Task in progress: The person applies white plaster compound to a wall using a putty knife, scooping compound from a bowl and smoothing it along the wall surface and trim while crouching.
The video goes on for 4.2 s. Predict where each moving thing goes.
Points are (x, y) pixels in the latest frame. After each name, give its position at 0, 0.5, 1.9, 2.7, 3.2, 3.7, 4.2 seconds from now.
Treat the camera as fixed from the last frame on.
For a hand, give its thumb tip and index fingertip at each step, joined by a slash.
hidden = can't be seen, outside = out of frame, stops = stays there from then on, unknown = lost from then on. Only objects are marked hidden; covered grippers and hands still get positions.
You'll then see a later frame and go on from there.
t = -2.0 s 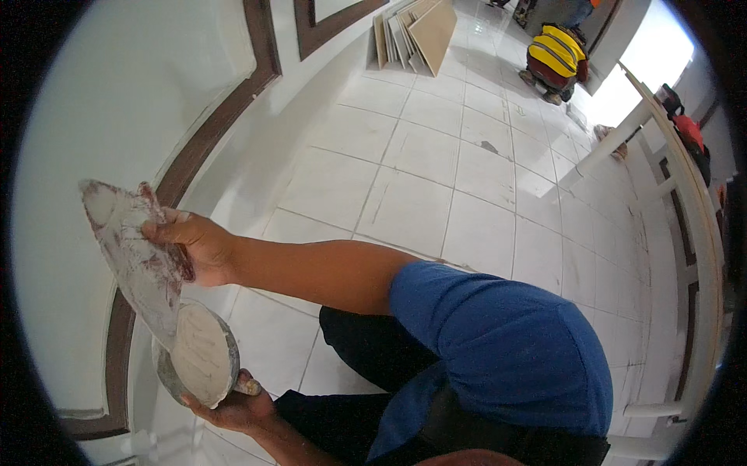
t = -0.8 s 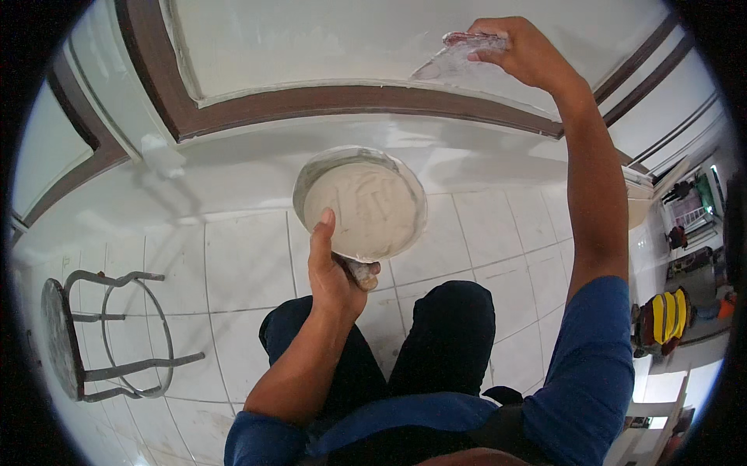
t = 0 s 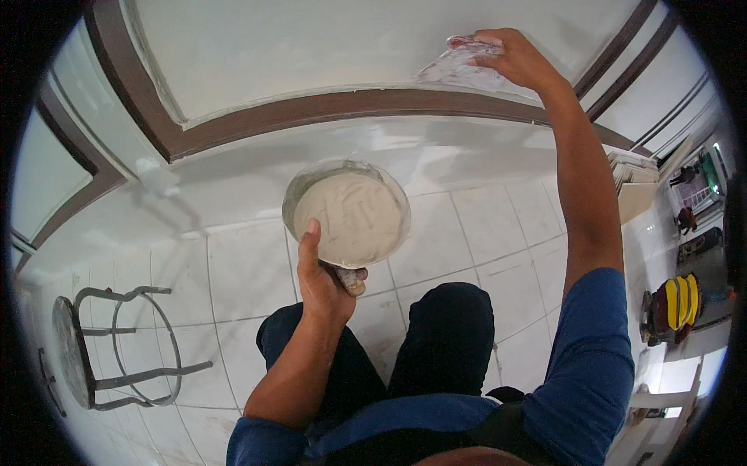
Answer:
round bowl of plaster compound: (347, 214) (348, 211) (330, 211) (368, 214) (377, 224) (379, 228) (362, 214)
wide red plaster-covered putty knife: (465, 65) (460, 64) (430, 97) (419, 210) (384, 198) (379, 213) (468, 112)
left hand: (310, 220)/(339, 211) (310, 220)/(336, 211) (301, 217)/(303, 207) (318, 231)/(345, 215) (318, 234)/(349, 206) (325, 239)/(352, 208) (297, 231)/(338, 211)
right hand: (471, 61)/(474, 43) (465, 55)/(468, 40) (445, 106)/(461, 102) (440, 210)/(428, 194) (410, 191)/(395, 177) (404, 207)/(382, 193) (479, 115)/(475, 94)

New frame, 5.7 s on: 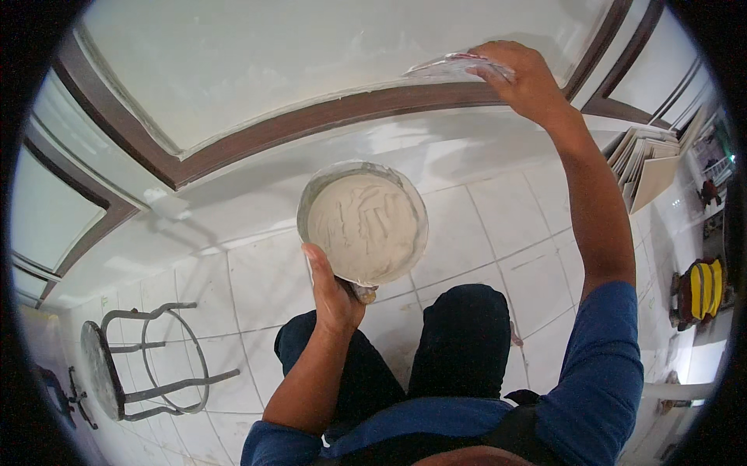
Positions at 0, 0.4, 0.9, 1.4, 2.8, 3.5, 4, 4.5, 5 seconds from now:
wide red plaster-covered putty knife: (459, 66) (450, 56) (442, 55) (451, 52) (456, 35) (428, 54) (364, 56) (355, 59) (395, 12)
left hand: (298, 246)/(339, 218) (296, 247)/(337, 218) (297, 248)/(337, 216) (295, 247)/(337, 216) (293, 253)/(338, 220) (294, 251)/(338, 219) (284, 255)/(332, 213) stops
right hand: (477, 70)/(472, 53) (468, 59)/(465, 46) (453, 50)/(452, 35) (456, 46)/(451, 25) (476, 42)/(485, 28) (449, 48)/(443, 29) (374, 47)/(371, 29) (366, 49)/(360, 31) (417, 7)/outside

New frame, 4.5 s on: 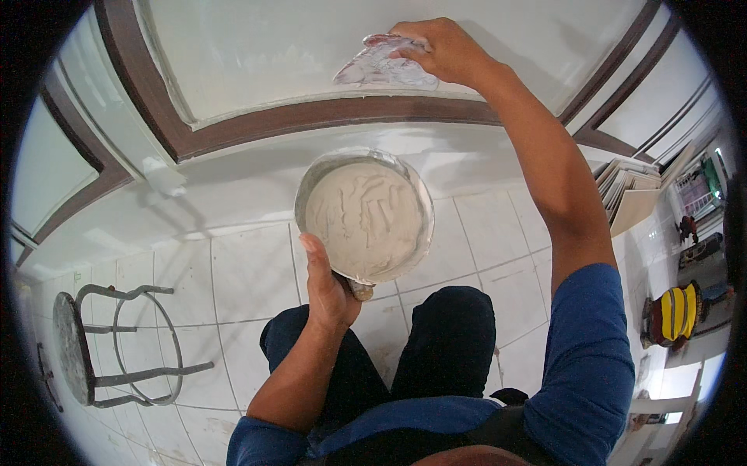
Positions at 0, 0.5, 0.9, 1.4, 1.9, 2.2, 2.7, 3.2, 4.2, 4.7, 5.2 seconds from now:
round bowl of plaster compound: (364, 216) (366, 217) (359, 218) (351, 213) (354, 213) (356, 214) (354, 213) (342, 208) (363, 211) (369, 217) (369, 217)
wide red plaster-covered putty knife: (383, 63) (435, 28) (372, 53) (362, 53) (490, 71) (526, 78) (467, 148) (438, 195) (415, 215) (446, 172) (527, 96)
left hand: (296, 236)/(341, 206) (298, 236)/(343, 206) (293, 238)/(340, 210) (280, 236)/(329, 208) unknown
right hand: (395, 55)/(392, 38) (457, 28)/(460, 13) (387, 62)/(394, 49) (374, 60)/(382, 49) (498, 78)/(508, 66) (536, 88)/(547, 77) (491, 142)/(485, 129) (450, 182)/(449, 159) (439, 208)/(431, 200) (484, 189)/(469, 174) (542, 98)/(540, 86)

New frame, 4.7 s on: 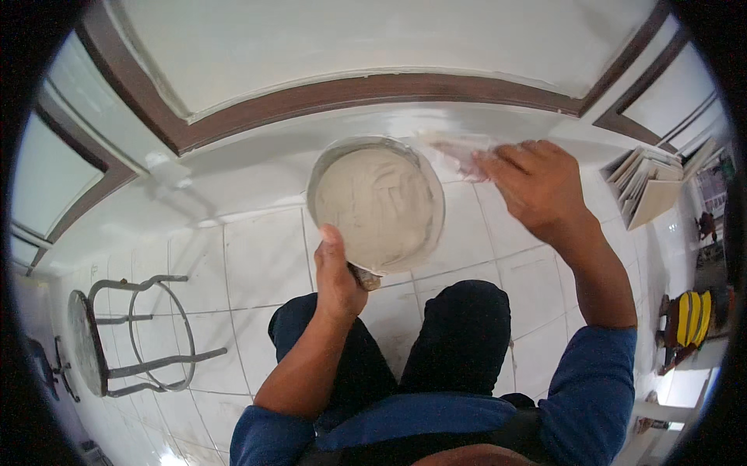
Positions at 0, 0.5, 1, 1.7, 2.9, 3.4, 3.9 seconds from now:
wide red plaster-covered putty knife: (459, 156) (548, 74) (532, 68) (571, 65) (534, 67) (526, 63) (545, 64)
left hand: (319, 227)/(354, 206) (307, 226)/(348, 199) (305, 225)/(345, 200) (306, 226)/(345, 201) (307, 227)/(348, 205) (302, 228)/(341, 199) (309, 227)/(350, 206)
right hand: (500, 176)/(484, 159) (564, 76)/(561, 63) (544, 63)/(540, 48) (583, 69)/(583, 53) (550, 65)/(545, 48) (537, 60)/(532, 41) (555, 54)/(549, 38)

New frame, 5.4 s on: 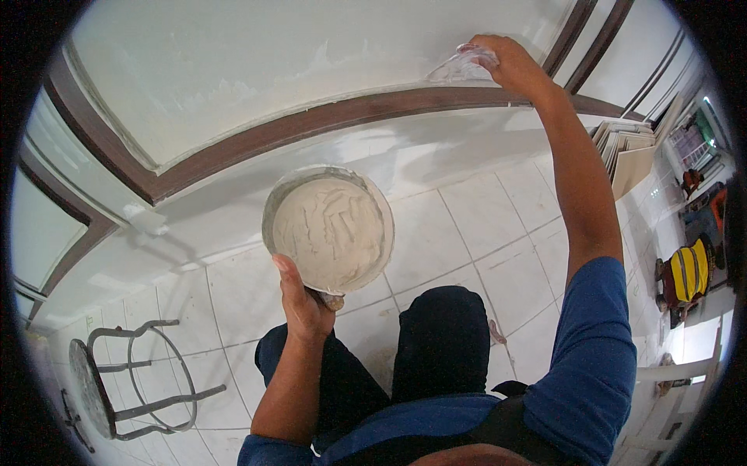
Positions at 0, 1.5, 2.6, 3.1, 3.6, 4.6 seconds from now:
round bowl of plaster compound: (328, 230) (305, 222) (316, 228) (324, 225) (332, 231) (344, 231)
wide red plaster-covered putty knife: (462, 65) (443, 199) (469, 153) (409, 225) (362, 204) (414, 164)
left hand: (271, 257)/(308, 230) (238, 253)/(288, 219) (263, 255)/(299, 228) (316, 266)/(314, 244) (330, 260)/(328, 247) (301, 251)/(339, 259)
right hand: (476, 58)/(468, 46) (443, 178)/(424, 155) (496, 147)/(493, 101) (423, 217)/(407, 200) (413, 196)/(394, 186) (452, 184)/(434, 169)

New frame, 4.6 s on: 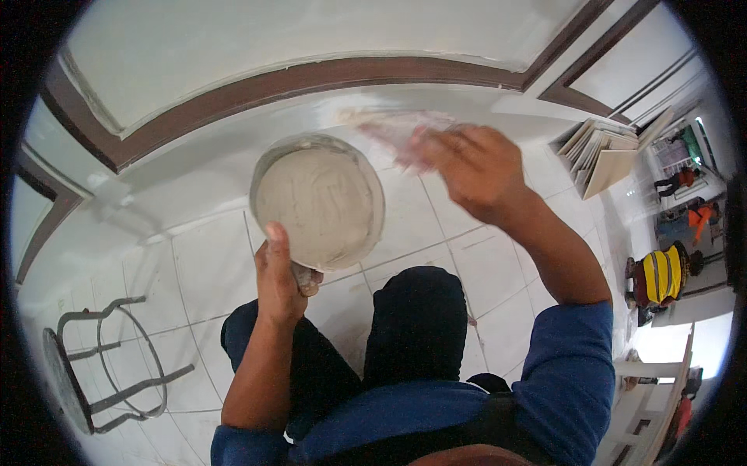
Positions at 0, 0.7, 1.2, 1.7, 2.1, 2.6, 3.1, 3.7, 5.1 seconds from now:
wide red plaster-covered putty knife: (399, 134) (499, 48) (490, 45) (514, 44) (488, 52) (515, 58) (505, 53) (523, 47) (501, 52)
left hand: (270, 223)/(310, 232) (259, 220)/(295, 215) (259, 219)/(300, 223) (262, 222)/(301, 221) (258, 222)/(298, 221) (263, 223)/(300, 223) (260, 224)/(299, 226) (260, 225)/(295, 219) (264, 228)/(301, 224)
right hand: (438, 159)/(422, 141) (515, 49)/(512, 35) (512, 44)/(505, 24) (532, 43)/(527, 30) (512, 55)/(504, 43) (532, 59)/(528, 44) (522, 51)/(514, 36) (546, 47)/(536, 30) (519, 46)/(513, 35)

